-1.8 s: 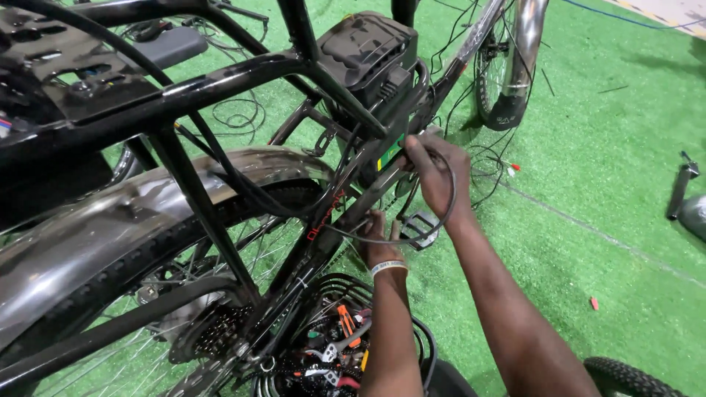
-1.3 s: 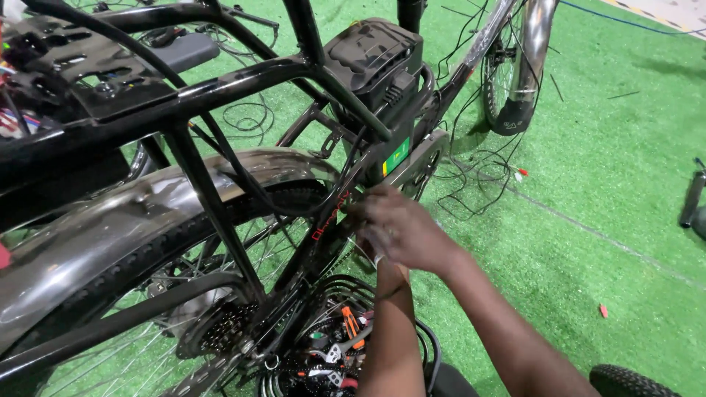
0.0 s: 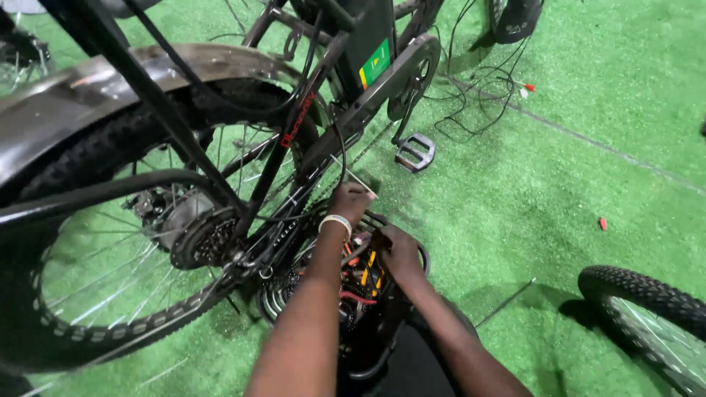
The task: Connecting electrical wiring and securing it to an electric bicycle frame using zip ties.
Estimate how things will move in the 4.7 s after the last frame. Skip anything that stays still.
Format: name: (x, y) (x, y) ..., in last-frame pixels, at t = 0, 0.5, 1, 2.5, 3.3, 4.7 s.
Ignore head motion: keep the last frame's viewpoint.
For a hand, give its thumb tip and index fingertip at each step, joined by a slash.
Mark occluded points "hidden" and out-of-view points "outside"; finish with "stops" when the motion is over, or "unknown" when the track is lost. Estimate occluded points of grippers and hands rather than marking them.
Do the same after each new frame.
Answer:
black wire basket of tools and parts: (351, 281) (349, 308) (387, 269) (392, 263) stops
white zip tie: hidden hidden hidden (388, 196) (392, 155) (402, 162)
left hand: (374, 197)/(365, 193) (337, 260)/(349, 235) (361, 202)/(355, 198) (371, 191)/(372, 193) (383, 155)/(389, 142) (369, 169)/(362, 132)
right hand: (380, 246)/(378, 233) (363, 288)/(357, 268) (402, 251)/(406, 235) (386, 204)/(383, 204) (403, 173)/(400, 177) (402, 152)/(398, 157)

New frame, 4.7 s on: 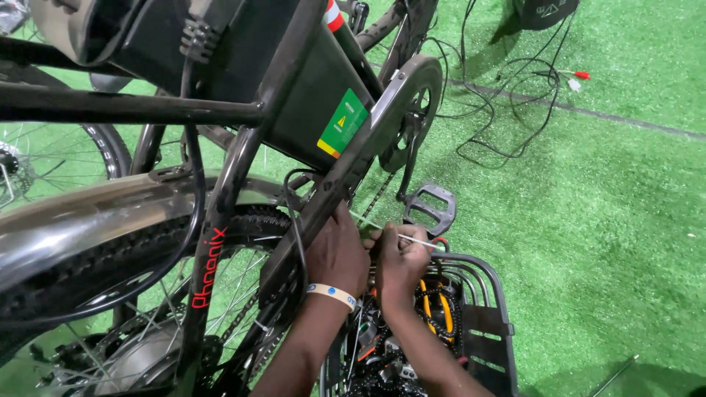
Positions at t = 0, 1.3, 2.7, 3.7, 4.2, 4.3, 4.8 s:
white zip tie: (395, 233) (394, 224) (388, 204) (374, 201) (355, 201) stops
left hand: (356, 247)/(335, 202) (368, 237)/(340, 198) (370, 230)/(343, 194) (356, 242)/(351, 206) (349, 245)/(355, 205) (349, 248)/(353, 206) (344, 255)/(349, 205)
right hand: (390, 223)/(387, 230) (367, 220)/(364, 212) (366, 213)/(363, 203) (368, 204)/(366, 196) (356, 206)/(360, 199) stops

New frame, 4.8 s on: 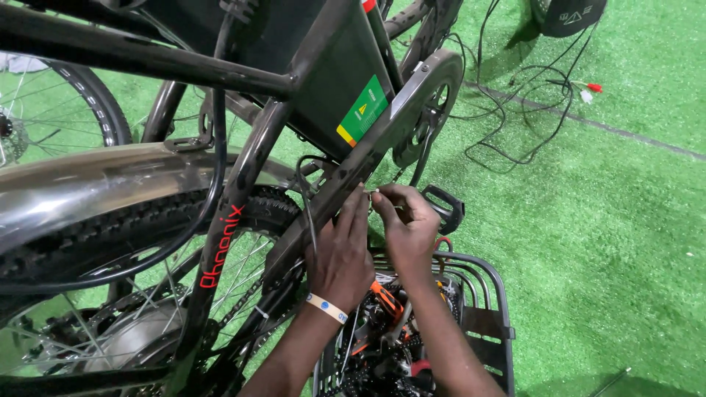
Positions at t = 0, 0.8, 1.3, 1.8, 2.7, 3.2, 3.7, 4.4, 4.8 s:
left hand: (355, 244)/(366, 194) (353, 245)/(365, 196) (355, 243)/(363, 198) (354, 238)/(359, 201) (357, 234)/(363, 229) (352, 206)/(367, 217) (346, 216)/(359, 210) (357, 201)/(367, 208) (353, 201)/(366, 202)
right hand: (376, 196)/(379, 190) (373, 197)/(376, 191) (370, 192)/(370, 191) (373, 197)/(371, 206) (388, 208)/(378, 214) (387, 211)/(386, 214) (371, 192)/(373, 204) (367, 194)/(372, 201) (370, 195)/(369, 206)

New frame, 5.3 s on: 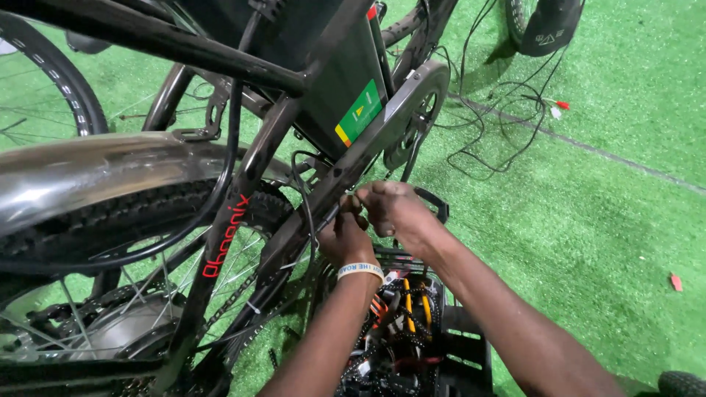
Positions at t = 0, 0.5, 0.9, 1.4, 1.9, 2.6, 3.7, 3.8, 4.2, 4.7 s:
red-handled shears: (405, 371) (405, 371) (405, 371) (405, 371) (405, 371) (405, 371) (372, 329) (373, 330) (358, 336) (385, 310)
white zip tie: (352, 193) (352, 201) (350, 207) (366, 203) (382, 200) stops
left hand: (345, 204)/(357, 207) (342, 210)/(357, 217) (343, 211)/(356, 220) (343, 215)/(354, 222) (355, 243)/(358, 240) (388, 345)/(385, 333) (359, 327)/(362, 329) (359, 319)/(360, 320) (337, 314)/(342, 318) (332, 296)/(330, 270)
right hand: (366, 192)/(361, 195) (383, 186)/(382, 197) (374, 189)/(373, 204) (367, 186)/(362, 204) (421, 246)/(420, 246) (425, 353)/(418, 330) (407, 370)/(397, 346) (387, 377)/(396, 339) (342, 363)/(359, 321) (383, 336)/(379, 310)

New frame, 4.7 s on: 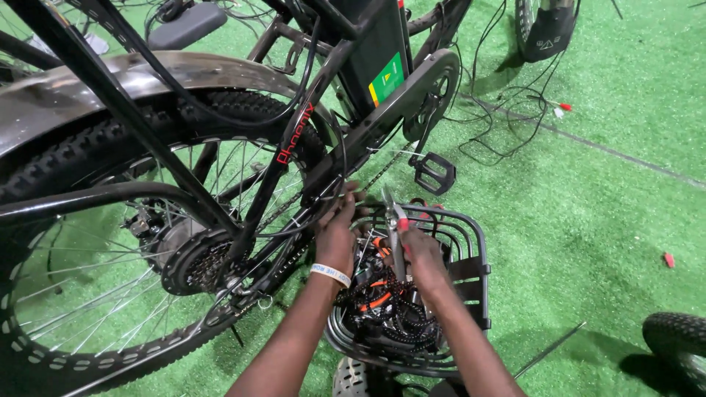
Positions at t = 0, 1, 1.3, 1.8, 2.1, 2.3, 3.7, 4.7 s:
red-handled shears: (396, 224) (344, 215) (388, 207) (342, 219) (339, 216) (338, 215) (374, 182) (375, 178)
white zip tie: (334, 197) (366, 193) (371, 192) (369, 195) (366, 195) (364, 195) (362, 262) (363, 261)
left hand: (355, 198)/(354, 183) (388, 223)/(399, 218) (389, 220)/(399, 216) (386, 223)/(396, 217) (382, 224)/(392, 218) (379, 226)/(387, 221) (344, 280)/(347, 268) (344, 286)/(345, 277)
right hand: (394, 235)/(391, 231) (382, 231)/(388, 220) (394, 237)/(400, 224) (394, 239)/(403, 226) (394, 240)/(404, 228) (394, 241)/(405, 229) (359, 194)/(393, 181) (359, 191)/(394, 177)

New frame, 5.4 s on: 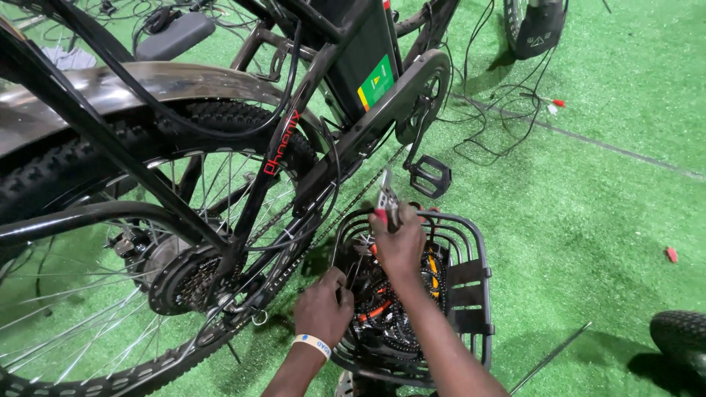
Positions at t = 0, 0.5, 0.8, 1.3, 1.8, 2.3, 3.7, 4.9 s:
black wire basket of tools and parts: (407, 298) (407, 298) (407, 298) (407, 298) (407, 298) (407, 298) (407, 298) (456, 311)
red-handled shears: (386, 207) (407, 277) (413, 280) (359, 296) (439, 265) (430, 281) (380, 309) (419, 312)
white zip tie: (357, 270) (374, 274) (319, 334) hidden hidden hidden hidden hidden
left hand: (339, 295)/(341, 289) (345, 279)/(352, 271) (297, 309)/(309, 309) (305, 331)/(298, 321) (333, 309)/(322, 311) (345, 303)/(342, 292) (308, 257)/(252, 225) (376, 284)/(369, 276)
right hand: (376, 215)/(386, 214) (409, 272)/(397, 270) (421, 266)/(408, 265) (357, 286)/(359, 294) (428, 256)/(444, 256) (421, 274)/(433, 273) (381, 285)/(382, 274) (533, 260)/(532, 261)

